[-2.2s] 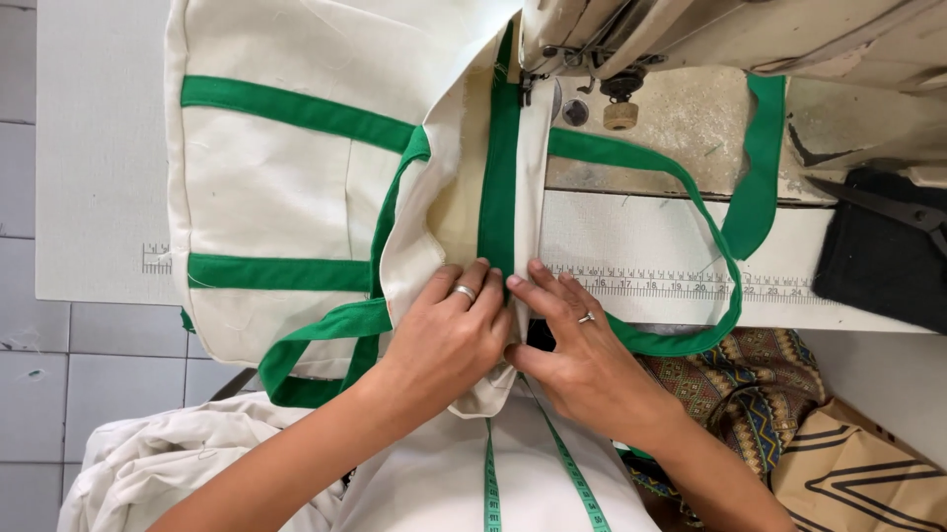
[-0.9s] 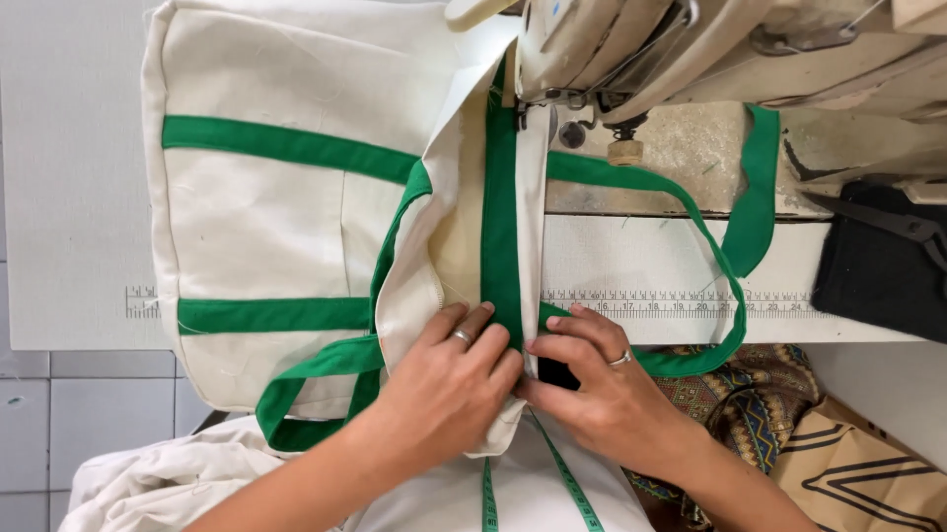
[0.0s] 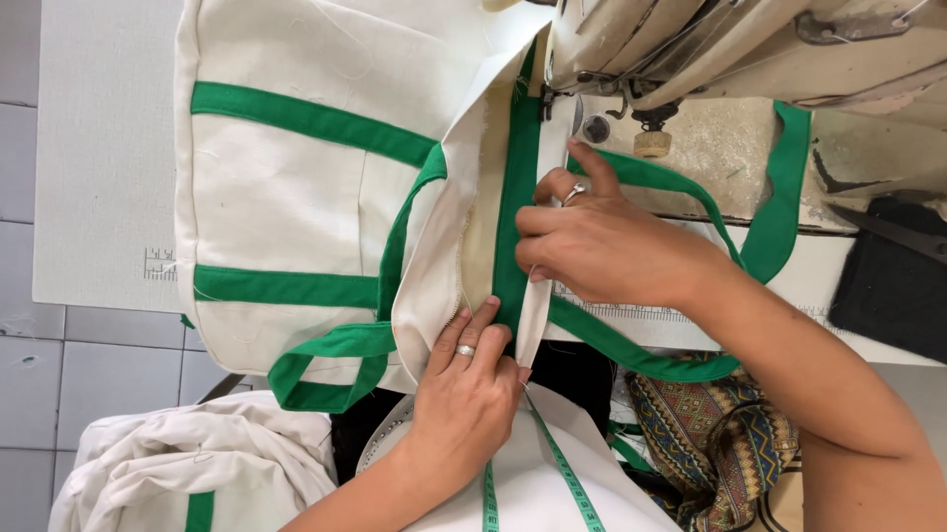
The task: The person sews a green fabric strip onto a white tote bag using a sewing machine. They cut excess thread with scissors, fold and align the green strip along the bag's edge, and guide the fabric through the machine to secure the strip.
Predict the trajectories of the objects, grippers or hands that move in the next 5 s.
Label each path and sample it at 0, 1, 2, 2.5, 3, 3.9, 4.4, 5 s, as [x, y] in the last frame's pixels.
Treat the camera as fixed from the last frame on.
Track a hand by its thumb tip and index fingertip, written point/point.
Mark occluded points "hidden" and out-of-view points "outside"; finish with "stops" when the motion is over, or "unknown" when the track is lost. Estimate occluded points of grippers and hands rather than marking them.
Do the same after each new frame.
white tote bag with green straps: [355, 204] [359, 199] [361, 188] [362, 151] [369, 149] [365, 126] [366, 86] [376, 52]
left hand: [527, 362]/[505, 377] [510, 252]/[521, 216] [527, 249]/[546, 195] [521, 212]/[544, 163] [522, 306]/[507, 270] [525, 266]/[542, 191] [518, 229]/[536, 160] [521, 185]/[531, 125]
right hand: [534, 263]/[544, 270] [518, 319]/[518, 302] [532, 306]/[537, 297] [524, 275]/[531, 266] [527, 276]/[531, 257] [525, 254]/[532, 237] [529, 223]/[532, 203] [535, 191]/[536, 161]

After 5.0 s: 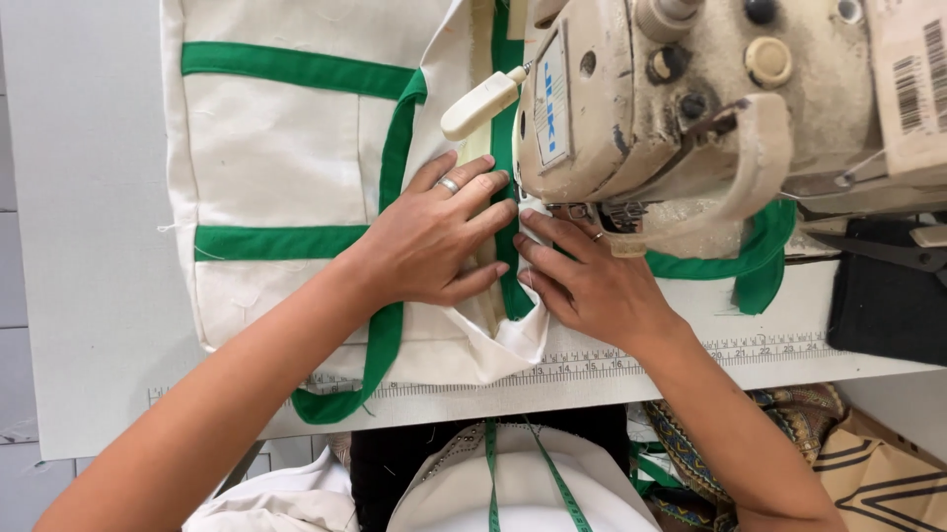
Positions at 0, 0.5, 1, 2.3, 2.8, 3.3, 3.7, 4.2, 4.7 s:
white tote bag with green straps: [348, 170] [301, 231] [340, 169] [351, 196] [356, 201] [351, 189] [349, 195] [357, 209] [360, 207]
left hand: [508, 272]/[508, 213] [476, 448]/[463, 420] [384, 379]/[329, 285] [443, 343]/[441, 349] [440, 342]/[435, 351] [425, 328]/[414, 340] [420, 349]/[422, 345] [499, 382]/[495, 371] [510, 326]/[522, 305]
right hand: [522, 271]/[518, 242] [529, 267]/[522, 242] [509, 277]/[495, 233] [479, 322]/[475, 317] [456, 326]/[464, 318] [444, 315]/[447, 301] [443, 320]/[450, 321] [514, 366]/[515, 357] [543, 365]/[537, 356]

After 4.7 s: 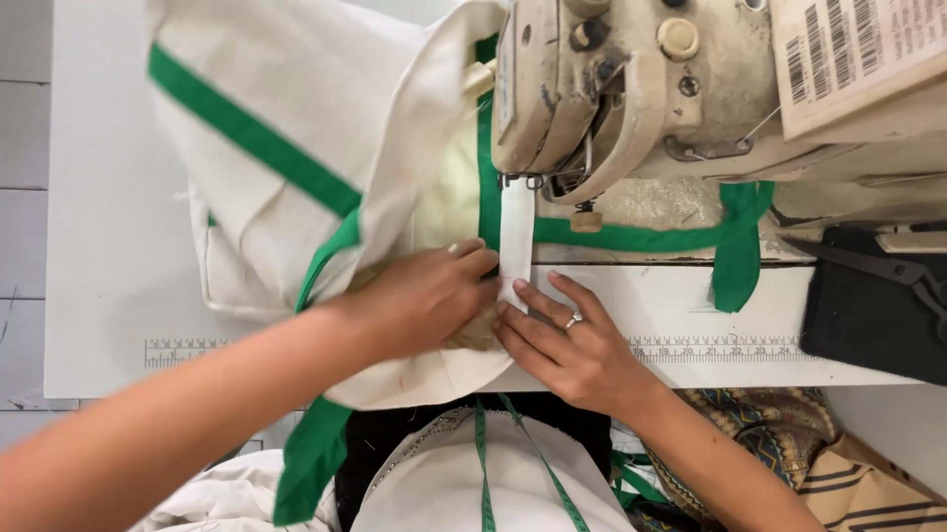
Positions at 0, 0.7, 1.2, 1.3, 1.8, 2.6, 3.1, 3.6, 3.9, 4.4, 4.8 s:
white tote bag with green straps: [343, 185] [329, 187] [323, 185] [322, 183] [316, 179] [323, 185] [325, 192] [325, 186] [323, 190] [325, 183] [330, 183]
left hand: [480, 310]/[494, 291] [484, 290]/[492, 284] [484, 278]/[488, 262] [484, 284]/[494, 261] [498, 263]/[496, 247] [504, 262]/[495, 268] [493, 290]/[498, 271] [507, 265]/[497, 273] [495, 293]/[491, 282] [507, 271]/[502, 273] [511, 281]/[507, 277]
right hand: [500, 340]/[496, 333] [513, 336]/[506, 328] [515, 329]/[502, 328] stops

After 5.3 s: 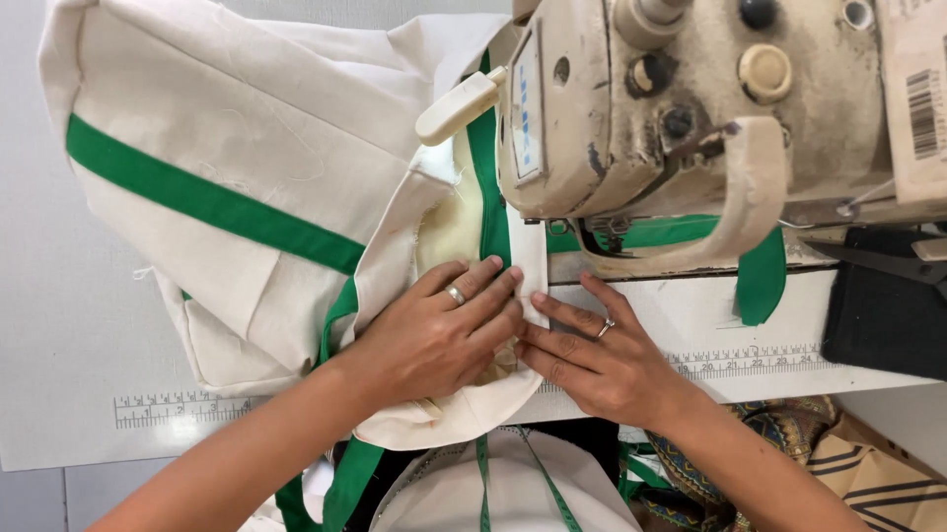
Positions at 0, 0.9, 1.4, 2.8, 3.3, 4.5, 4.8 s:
white tote bag with green straps: [303, 214] [291, 145] [286, 109] [258, 228] [250, 236] [244, 241] [240, 238]
left hand: [506, 341]/[525, 301] [480, 276]/[505, 243] [474, 247]/[493, 214] [350, 386]/[341, 369] [453, 346]/[429, 314] [481, 343]/[463, 324] [486, 341]/[471, 323]
right hand: [536, 360]/[515, 356] [531, 294]/[493, 284] [542, 267]/[499, 251] [531, 260]/[506, 235] [503, 295]/[480, 285] [496, 306]/[502, 296] [497, 308]/[497, 295]

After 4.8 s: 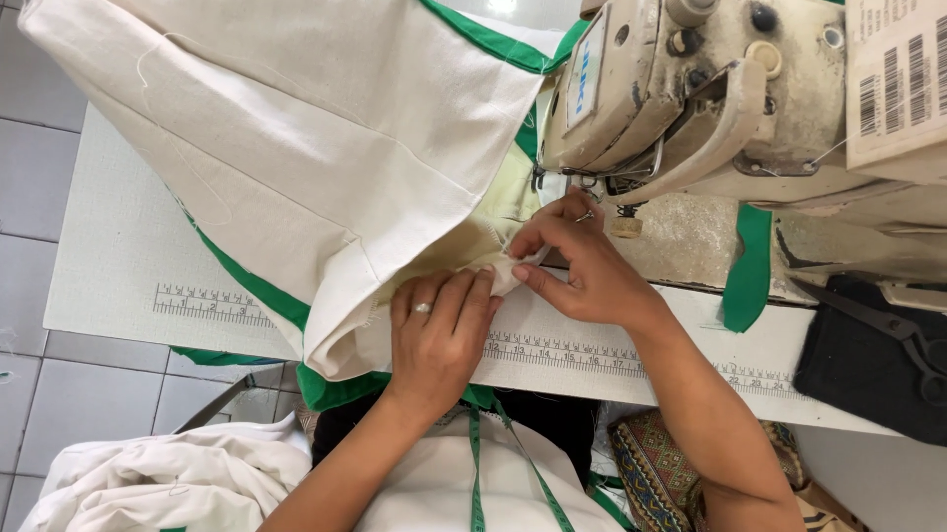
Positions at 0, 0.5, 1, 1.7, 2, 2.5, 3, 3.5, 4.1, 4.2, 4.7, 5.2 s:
white tote bag with green straps: [318, 155] [316, 159] [325, 170] [326, 172] [330, 172] [360, 207] [350, 188] [334, 171] [352, 136] [353, 133] [344, 94] [331, 272]
left hand: [501, 291]/[492, 270] [493, 305]/[492, 292] [488, 291]/[487, 288] [475, 282]/[473, 283] [469, 319]/[478, 306] [528, 327]/[531, 307] [532, 299]/[547, 248] [530, 279]/[550, 221] [527, 235]/[519, 214] [529, 230]/[519, 210] [521, 195]/[521, 168] [480, 428]/[405, 421]
right hand: [513, 270]/[516, 258] [509, 297]/[514, 281] [499, 280]/[514, 270] [497, 266]/[512, 260] [503, 283]/[498, 275] [548, 317]/[548, 321] [541, 314]/[532, 307] [538, 299]/[523, 289] [547, 262]/[528, 250] [550, 257]/[530, 245] [554, 232]/[530, 211] [549, 233]/[537, 217]

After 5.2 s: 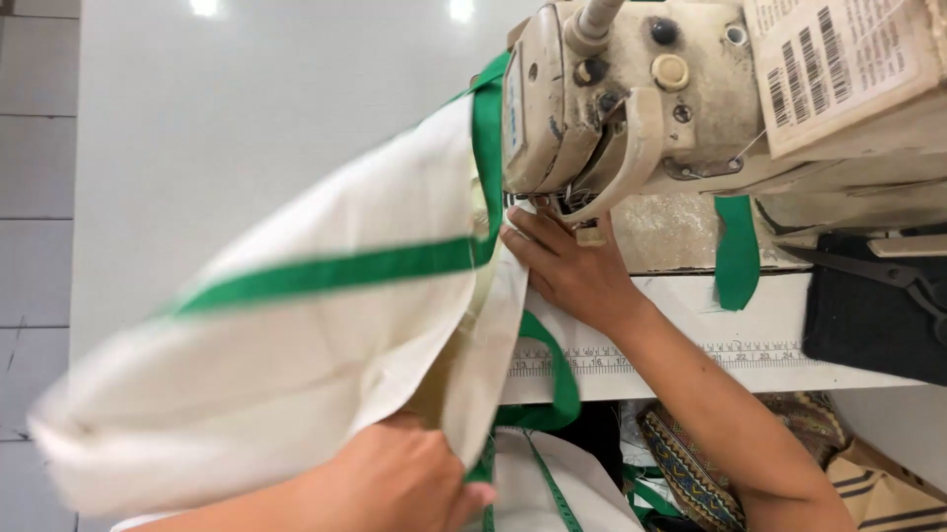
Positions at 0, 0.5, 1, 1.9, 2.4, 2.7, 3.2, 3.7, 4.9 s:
white tote bag with green straps: [318, 325] [354, 320] [362, 311] [337, 302] [330, 246] [335, 238] [314, 260] [307, 276] [296, 294]
black metal scissors: [888, 275] [888, 275] [888, 275] [888, 275] [888, 275] [888, 275] [895, 261] [587, 278] [753, 337]
left hand: [487, 448]/[414, 454] [501, 316]/[500, 283] [512, 308]/[499, 278] [398, 230]/[372, 161] [418, 143]/[417, 113] [437, 127]/[447, 133] [420, 155]/[421, 158] [424, 191]/[426, 185] [387, 227]/[380, 254]
right hand: [520, 248]/[506, 235] [514, 280]/[501, 274] [522, 273]/[502, 261] [522, 341]/[495, 312] [607, 336]/[589, 312] [853, 306]/[859, 279] [881, 280]/[883, 264] [544, 268]/[569, 258] [703, 305]/[714, 289]

